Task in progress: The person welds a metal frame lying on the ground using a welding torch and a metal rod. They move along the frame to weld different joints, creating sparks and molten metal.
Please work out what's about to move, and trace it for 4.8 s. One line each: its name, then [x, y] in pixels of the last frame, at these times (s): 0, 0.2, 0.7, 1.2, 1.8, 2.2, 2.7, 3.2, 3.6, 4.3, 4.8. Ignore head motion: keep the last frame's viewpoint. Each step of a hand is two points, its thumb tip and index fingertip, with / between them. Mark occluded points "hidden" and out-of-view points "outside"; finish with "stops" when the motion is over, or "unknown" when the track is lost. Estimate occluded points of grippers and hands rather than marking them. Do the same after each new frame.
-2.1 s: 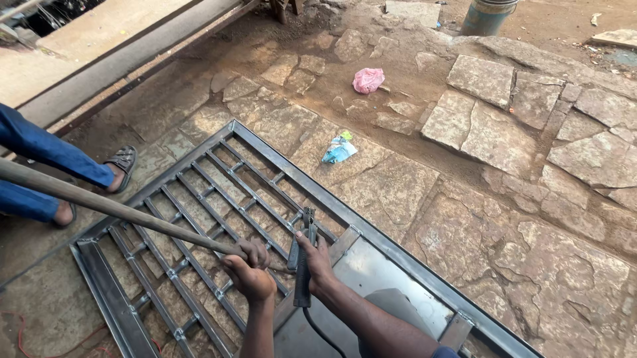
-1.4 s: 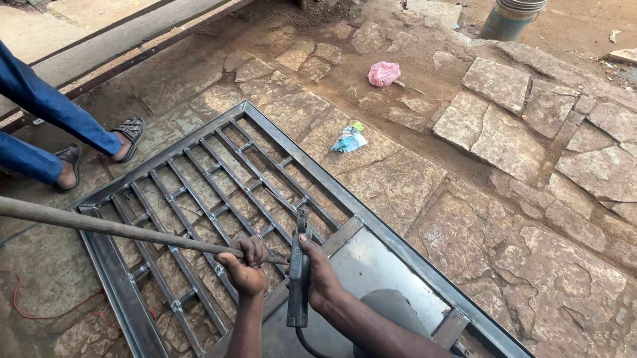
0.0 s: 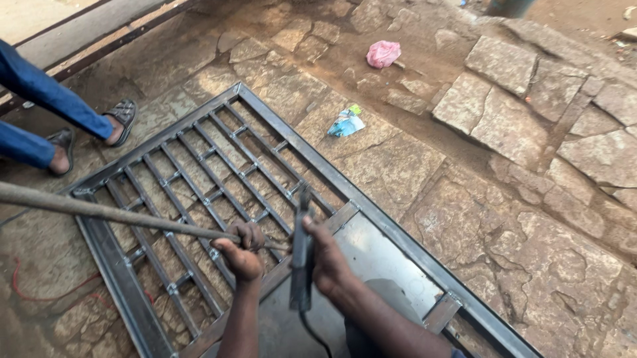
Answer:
long pointed metal rod: [139, 220] [136, 211] [164, 290] [165, 320] [175, 315] [182, 298] [182, 299] [178, 300] [179, 298] [164, 306] [170, 305]
welding electrode holder with cable: [303, 249] [311, 229] [356, 235] [353, 250] [349, 262] [339, 254] [341, 257] [338, 250] [335, 249] [338, 251] [338, 254]
left hand: [215, 243]/[245, 243] [219, 243]/[247, 244] [179, 272]/[206, 282] [169, 308]/[202, 309] [186, 293]/[209, 300] [167, 312]/[202, 293] [165, 315]/[201, 293] [166, 313]/[201, 292] [169, 309]/[202, 292] [172, 304]/[205, 290] [180, 299]/[210, 292]
right hand: [306, 219]/[301, 225] [297, 239]/[314, 197] [349, 226]/[351, 207] [354, 280]/[341, 233] [357, 289]/[337, 252] [345, 274]/[329, 249] [347, 280]/[332, 247] [343, 262]/[333, 241] [340, 260]/[329, 241] [344, 263]/[335, 238] [343, 275]/[333, 243]

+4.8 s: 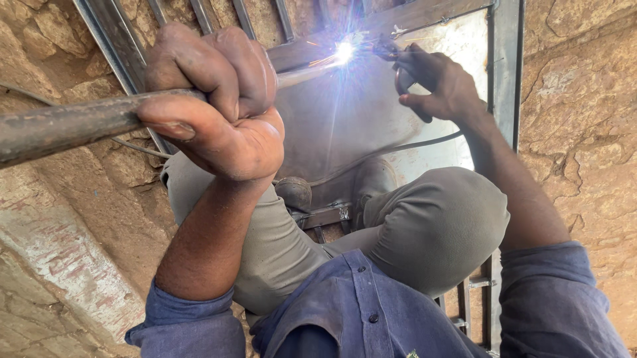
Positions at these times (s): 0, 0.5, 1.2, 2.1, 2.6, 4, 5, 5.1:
long pointed metal rod: [127, 112] [135, 123] [165, 137] [135, 137] [156, 151] [67, 186] [74, 185] [74, 186]
welding electrode holder with cable: [414, 68] [416, 80] [431, 106] [428, 106] [412, 97] [358, 78] [354, 74] [353, 73]
left hand: [152, 119]/[224, 97] [162, 126]/[227, 108] [110, 202]/[202, 123] [54, 213]/[171, 130] outside/[56, 209] outside/[105, 172] [4, 276]/[114, 171] [9, 276]/[116, 172]
right hand: [404, 102]/[416, 46] [404, 116]/[418, 55] [410, 135]/[441, 81] [409, 137]/[437, 84] [398, 131]/[418, 73] [353, 113]/[341, 65] [349, 111]/[348, 55] [349, 111]/[349, 55]

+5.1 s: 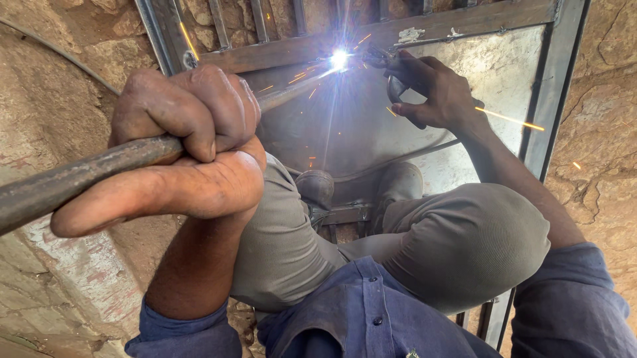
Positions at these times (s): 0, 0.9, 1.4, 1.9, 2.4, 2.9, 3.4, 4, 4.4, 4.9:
long pointed metal rod: [159, 148] [170, 153] [170, 155] [171, 159] [151, 176] [61, 210] [93, 202] [49, 250] [88, 200] [44, 182]
welding electrode holder with cable: [408, 73] [408, 74] [407, 73] [406, 74] [443, 106] [419, 96] [375, 78] [356, 68] [369, 68] [355, 81]
left hand: [81, 242]/[202, 139] [106, 239]/[217, 142] [109, 239]/[222, 140] [110, 234]/[223, 141] [96, 245]/[201, 156] outside/[84, 220] outside/[8, 287] outside/[88, 232] outside/[6, 300] outside/[94, 175]
right hand: [397, 110]/[406, 53] [395, 112]/[406, 53] [396, 112]/[390, 63] [394, 113]/[390, 62] [425, 138]/[449, 85] [407, 130]/[424, 72] [379, 117]/[379, 49] [354, 101]/[363, 42] [363, 106]/[372, 46] [357, 120]/[355, 62]

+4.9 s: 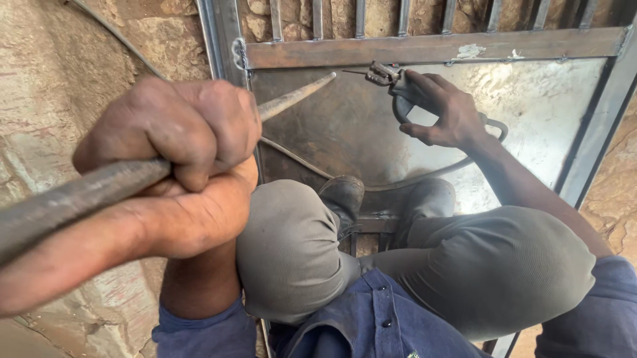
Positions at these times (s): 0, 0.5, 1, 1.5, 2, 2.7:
long pointed metal rod: [149, 172] [114, 154] [119, 158] [121, 156] [118, 159] [121, 162]
left hand: [81, 252]/[188, 167] [62, 228]/[163, 134] [63, 222]/[169, 143] [66, 223]/[176, 149] [60, 213]/[171, 157] [54, 234]/[168, 140]
right hand: [406, 130]/[412, 70] [395, 122]/[405, 64] stops

